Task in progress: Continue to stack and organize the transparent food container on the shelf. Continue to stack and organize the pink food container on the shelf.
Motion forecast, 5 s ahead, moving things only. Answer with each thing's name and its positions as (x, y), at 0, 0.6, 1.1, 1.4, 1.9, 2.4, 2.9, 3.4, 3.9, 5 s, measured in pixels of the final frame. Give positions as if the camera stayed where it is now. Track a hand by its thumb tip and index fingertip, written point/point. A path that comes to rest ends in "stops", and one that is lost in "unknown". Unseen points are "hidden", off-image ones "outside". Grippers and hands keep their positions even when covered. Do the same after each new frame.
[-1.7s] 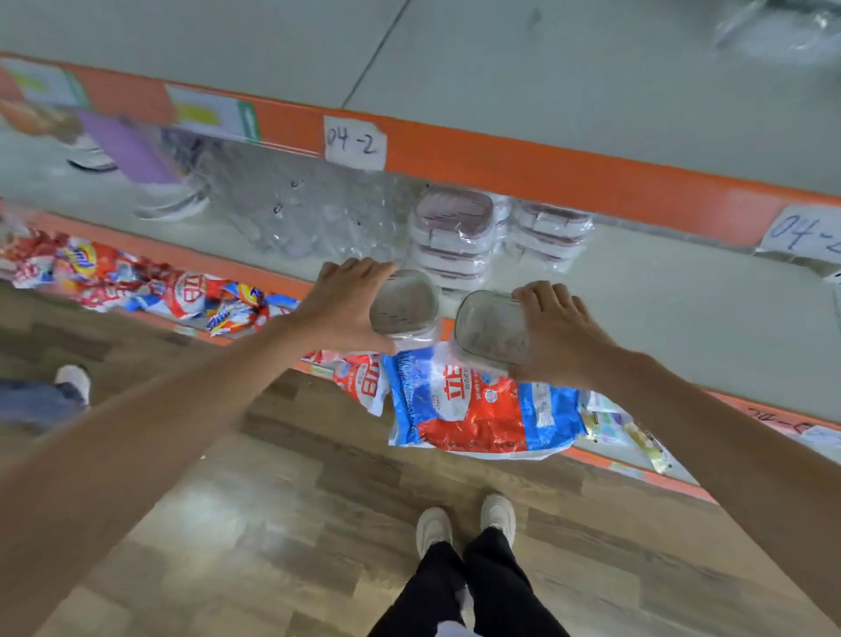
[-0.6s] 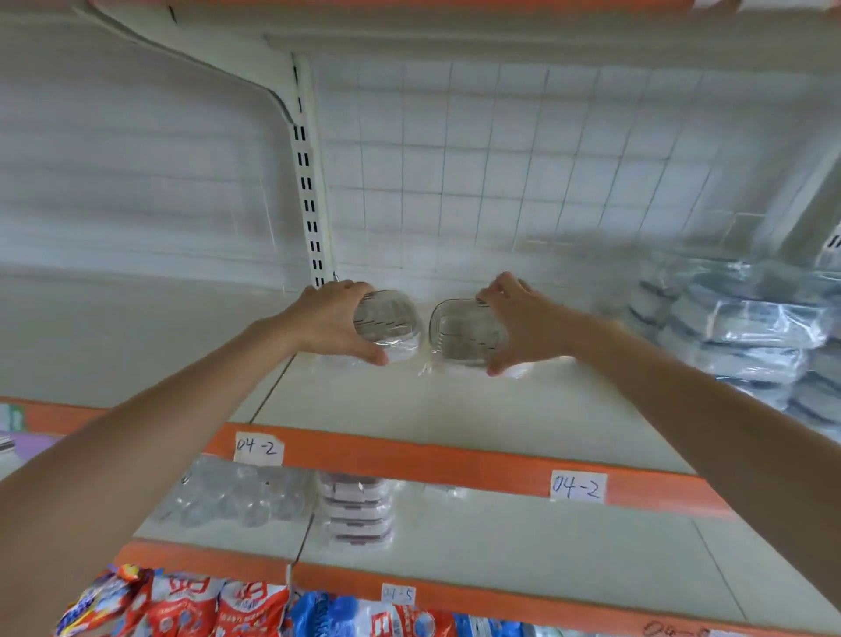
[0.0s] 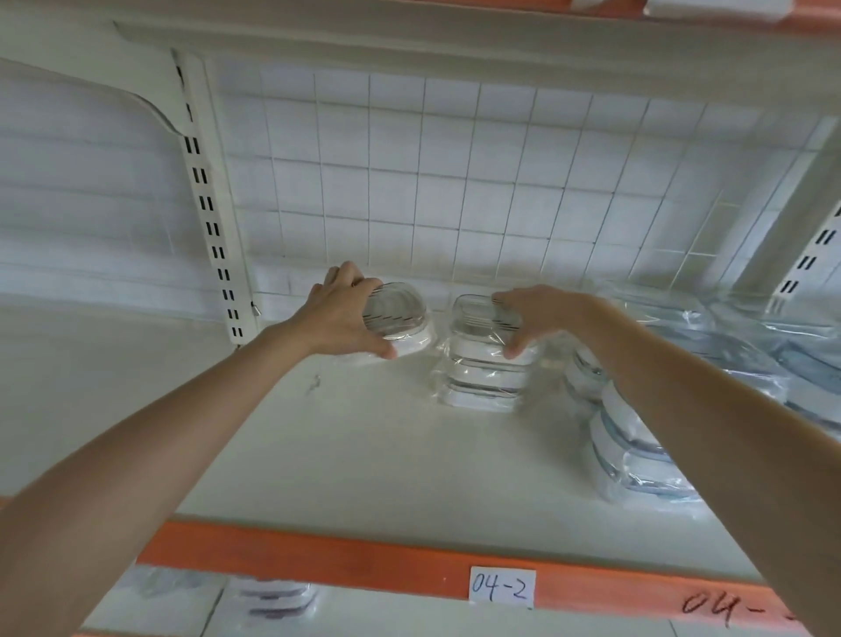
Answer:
transparent food container: (394, 318) (498, 288) (503, 304) (504, 301) (489, 296) (510, 294) stops
pink-lidded food container: (260, 554) (260, 554) (260, 554) (260, 554) (260, 554) (260, 554) (260, 554) (260, 554) (260, 554) (300, 589)
left hand: (399, 353)/(387, 291) (493, 312)/(486, 256) (468, 345)/(452, 286) (463, 345)/(455, 318) (426, 342)/(417, 327) (374, 396)/(371, 385) (205, 560)/(197, 550) outside (262, 621)/(260, 598) (251, 601)/(260, 573)
right hand: (506, 356)/(495, 301) (546, 309)/(539, 243) (500, 326)/(520, 285) (503, 323)/(521, 282) (493, 311)/(484, 267) (437, 384)/(425, 357) (264, 542)/(252, 497) outside outside/(333, 604) (304, 622)/(348, 547)

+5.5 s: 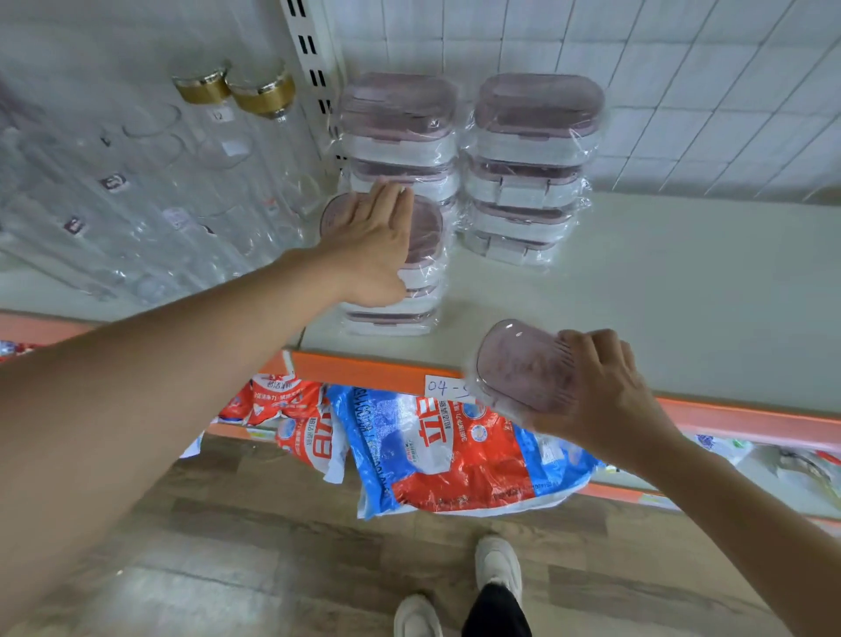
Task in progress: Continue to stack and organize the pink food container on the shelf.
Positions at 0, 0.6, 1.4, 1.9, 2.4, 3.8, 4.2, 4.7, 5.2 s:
pink-lidded food container: (526, 372) (476, 389) hidden hidden hidden hidden hidden hidden hidden
pink-lidded food container: (388, 236) (385, 345) hidden hidden outside outside outside hidden hidden
left hand: (391, 275)/(402, 181) (376, 410)/(372, 292) outside unknown
right hand: (510, 420)/(551, 339) (456, 429)/(506, 354) (53, 468)/outside unknown

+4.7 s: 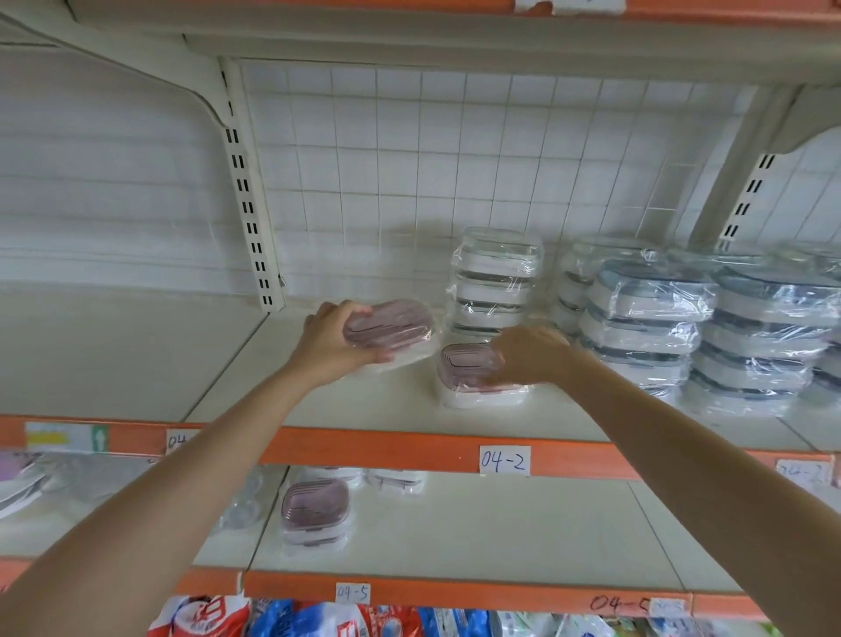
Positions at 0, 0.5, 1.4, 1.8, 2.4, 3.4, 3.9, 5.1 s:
pink-lidded food container: (478, 373) (504, 386) stops
pink-lidded food container: (390, 332) (487, 349) (504, 343) (509, 353) stops
pink-lidded food container: (315, 506) (315, 506) (315, 506) (315, 506) (315, 506) (326, 515) (368, 551) (232, 604)
pink-lidded food container: (317, 536) (317, 536) (317, 536) (317, 536) (317, 536) (317, 536) (316, 519) (129, 595)
left hand: (391, 357)/(373, 312) (474, 388)/(473, 320) (450, 382)/(441, 354) (331, 398)/(325, 380) (271, 562)/(268, 545) (306, 550)/(301, 517) (321, 567)/(328, 496) outside/(129, 556)
right hand: (472, 378)/(498, 360) (488, 354)/(508, 347) (499, 351)/(493, 322) (352, 387)/(340, 364) (315, 561)/(313, 540) (327, 547)/(345, 480) (363, 595)/(391, 541) outside/(255, 554)

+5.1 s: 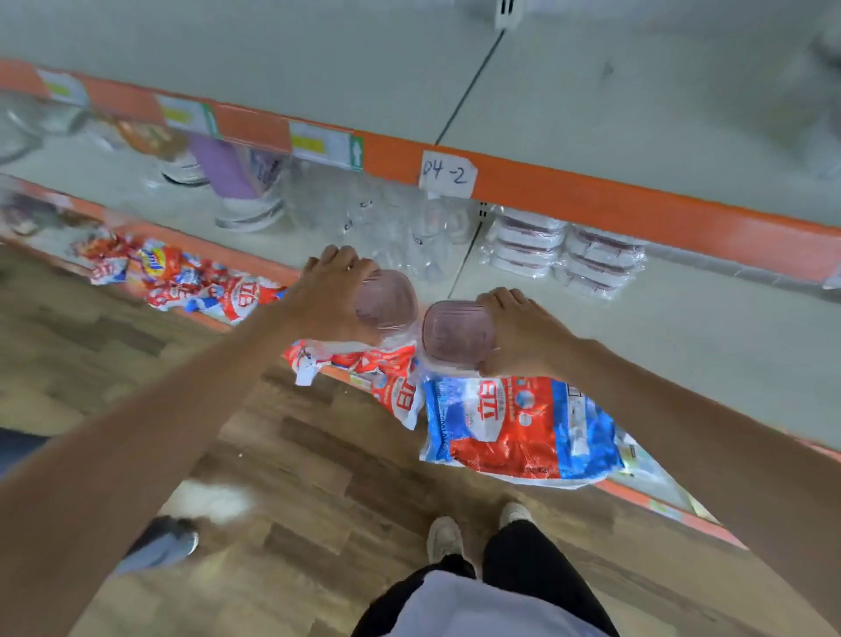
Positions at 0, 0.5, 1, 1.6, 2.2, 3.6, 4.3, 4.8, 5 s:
pink-lidded food container: (459, 335) (546, 187) outside outside outside outside outside hidden hidden
pink-lidded food container: (382, 302) (410, 127) outside outside outside outside outside hidden hidden
left hand: (378, 345)/(375, 273) (419, 195)/(411, 82) outside outside outside (813, 32)/outside (481, 213)/(473, 195) (520, 328)/(520, 302) (547, 333)/(543, 309)
right hand: (479, 364)/(478, 301) (558, 247)/(564, 146) outside outside outside outside (570, 224)/(542, 198) (582, 376)/(578, 339) (610, 374)/(616, 345)

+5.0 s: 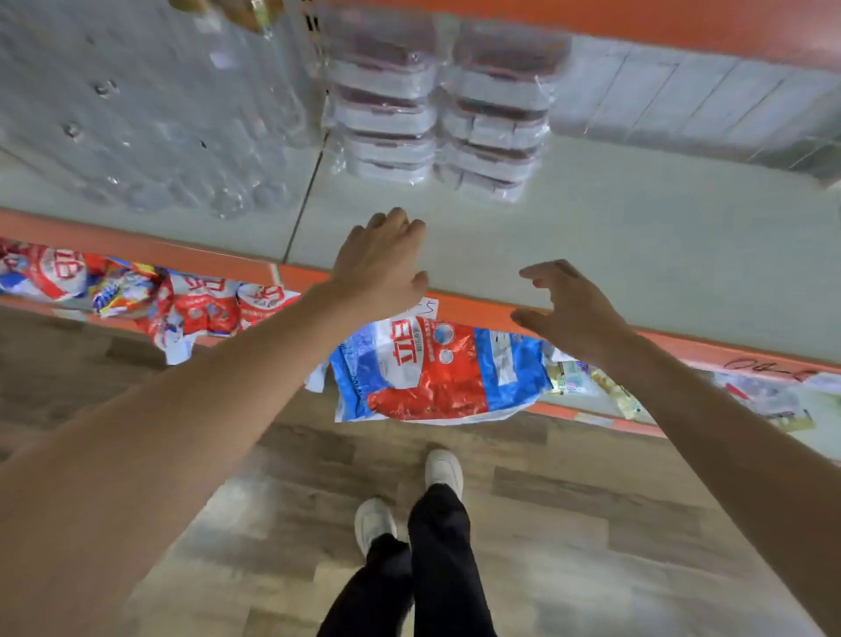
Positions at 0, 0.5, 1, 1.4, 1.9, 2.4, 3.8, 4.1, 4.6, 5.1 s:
pink-lidded food container: (506, 66) (506, 66) (506, 66) (506, 66) (503, 107) (522, 163) (630, 311) (651, 325) (581, 335) hidden
pink-lidded food container: (495, 127) (495, 127) (495, 127) (495, 127) (494, 165) (507, 219) (535, 203) (536, 206) (413, 238) hidden
stack of two pink-lidded food containers: (486, 172) (486, 172) (486, 172) (486, 172) (488, 212) (494, 259) (500, 245) stops
left hand: (422, 268)/(414, 231) (436, 214)/(425, 178) (464, 185)/(447, 145) (454, 204)/(442, 165) (458, 218)/(433, 172) (505, 207)/(440, 122) (521, 241)/(554, 140) (511, 253)/(536, 172) (399, 302)/(427, 174) unknown
right hand: (513, 314)/(520, 270) (535, 205)/(566, 163) (513, 149)/(563, 107) (492, 187)/(516, 157) (487, 225)/(523, 190) (514, 280)/(561, 227) (560, 352)/(603, 313) (579, 369)/(635, 334) (557, 371)/(595, 278) unknown

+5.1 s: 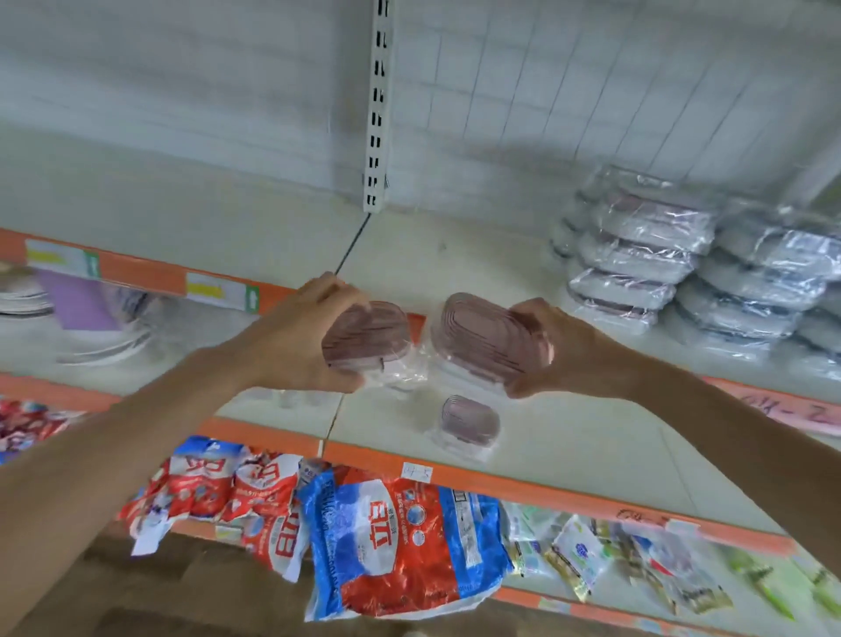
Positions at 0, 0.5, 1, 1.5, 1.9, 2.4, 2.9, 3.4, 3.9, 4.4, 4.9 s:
pink-lidded food container: (485, 341) (482, 277) (497, 237) (484, 221) stops
pink-lidded food container: (369, 340) (379, 271) (395, 245) (398, 233) (448, 194) (483, 218) (499, 226) (488, 223) (498, 227) (496, 219) (485, 217)
left hand: (363, 384)/(369, 316) (385, 296)/(374, 244) (400, 271)/(395, 218) (396, 252)/(398, 205) (440, 206)/(430, 161) (463, 233)/(460, 195) (445, 231)/(453, 223) (483, 234)/(476, 205) (456, 187)/(462, 183) (470, 199)/(463, 210) (467, 208)/(457, 213)
right hand: (505, 394)/(503, 318) (488, 318)/(501, 288) (500, 276)/(498, 246) (500, 265)/(495, 231) (506, 230)/(506, 189) (474, 224)/(496, 193) (510, 214)/(501, 208) (495, 233)/(511, 206) (507, 245)/(512, 200) (500, 232)/(501, 187) (497, 234)/(491, 189)

